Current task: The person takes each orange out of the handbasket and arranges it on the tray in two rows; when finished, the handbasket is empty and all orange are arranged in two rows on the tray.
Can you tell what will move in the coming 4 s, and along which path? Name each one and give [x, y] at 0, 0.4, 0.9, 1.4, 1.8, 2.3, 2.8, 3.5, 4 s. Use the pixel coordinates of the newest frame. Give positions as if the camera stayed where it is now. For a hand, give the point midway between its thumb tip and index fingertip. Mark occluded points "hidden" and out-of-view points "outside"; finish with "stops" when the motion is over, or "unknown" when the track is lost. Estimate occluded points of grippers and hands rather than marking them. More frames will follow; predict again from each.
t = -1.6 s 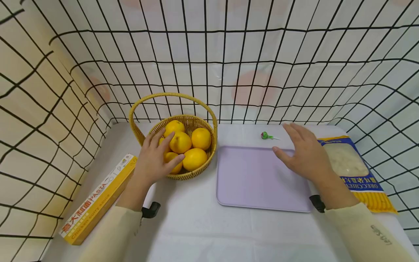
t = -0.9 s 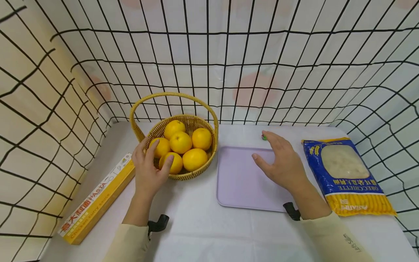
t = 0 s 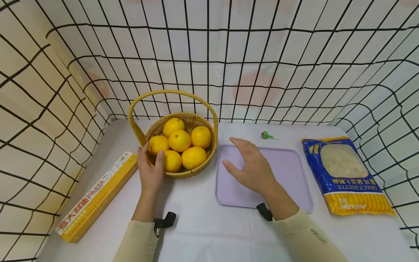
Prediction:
right hand: [230, 150] [214, 148] [203, 148] [194, 145] [188, 142] [181, 139] stops

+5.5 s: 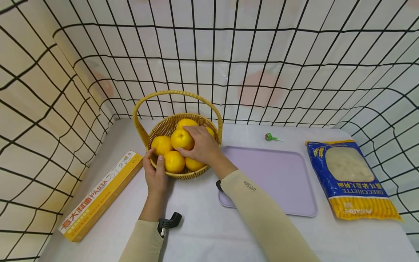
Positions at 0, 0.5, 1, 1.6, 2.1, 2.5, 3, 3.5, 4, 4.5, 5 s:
orange: [182, 140] [182, 139] [181, 138] [183, 140] [193, 145] [202, 150] [211, 148] [225, 146] [237, 142] [237, 144] [233, 147]
right hand: [184, 138] [184, 138] [183, 137] [186, 140] [198, 146] [206, 149] [217, 147] [232, 145] [244, 141] [241, 141] [236, 144]

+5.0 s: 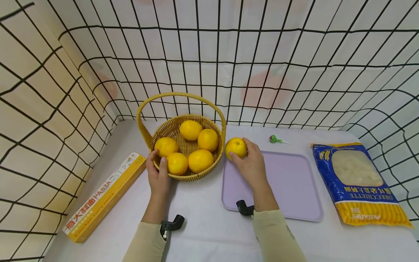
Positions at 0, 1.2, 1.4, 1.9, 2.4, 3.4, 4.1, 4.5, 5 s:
right hand: [240, 145] [237, 147] [237, 147] [238, 148] [238, 147] [237, 143] [217, 154] [202, 161] [186, 161]

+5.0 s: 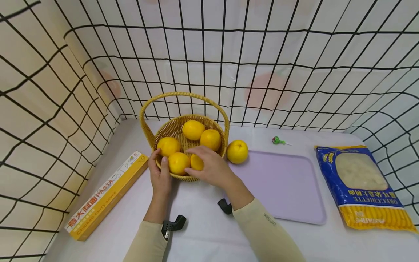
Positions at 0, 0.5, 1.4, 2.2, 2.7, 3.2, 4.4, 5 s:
orange: [179, 164] [179, 164] [178, 163] [178, 164] [178, 164] [178, 164] [179, 157] [179, 155]
right hand: [188, 161] [178, 160] [178, 161] [179, 163] [179, 162] [179, 162] [182, 156] [182, 154]

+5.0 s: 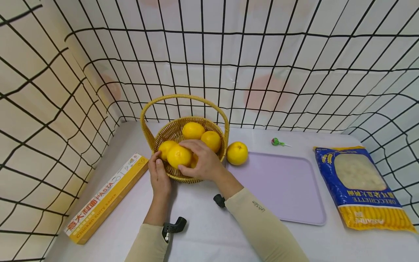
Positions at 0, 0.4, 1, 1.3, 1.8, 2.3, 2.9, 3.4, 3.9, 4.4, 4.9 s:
orange: [179, 156] [182, 154] [190, 157] [197, 158] [206, 160] [221, 153] [245, 148] [265, 147] [277, 148] [276, 153] [272, 156]
right hand: [182, 156] [185, 154] [194, 158] [201, 160] [210, 161] [225, 154] [251, 146] [271, 143] [284, 144] [282, 147] [278, 150]

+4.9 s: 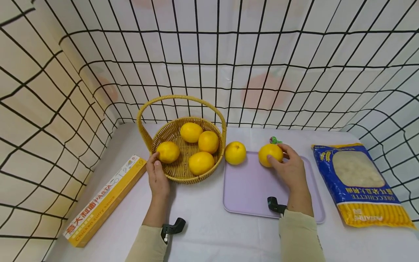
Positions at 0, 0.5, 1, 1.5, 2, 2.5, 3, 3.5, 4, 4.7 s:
right hand: [276, 149] [276, 149] [274, 149] [275, 149] [276, 148] [281, 142] [258, 147] [223, 159] [207, 163] [198, 161]

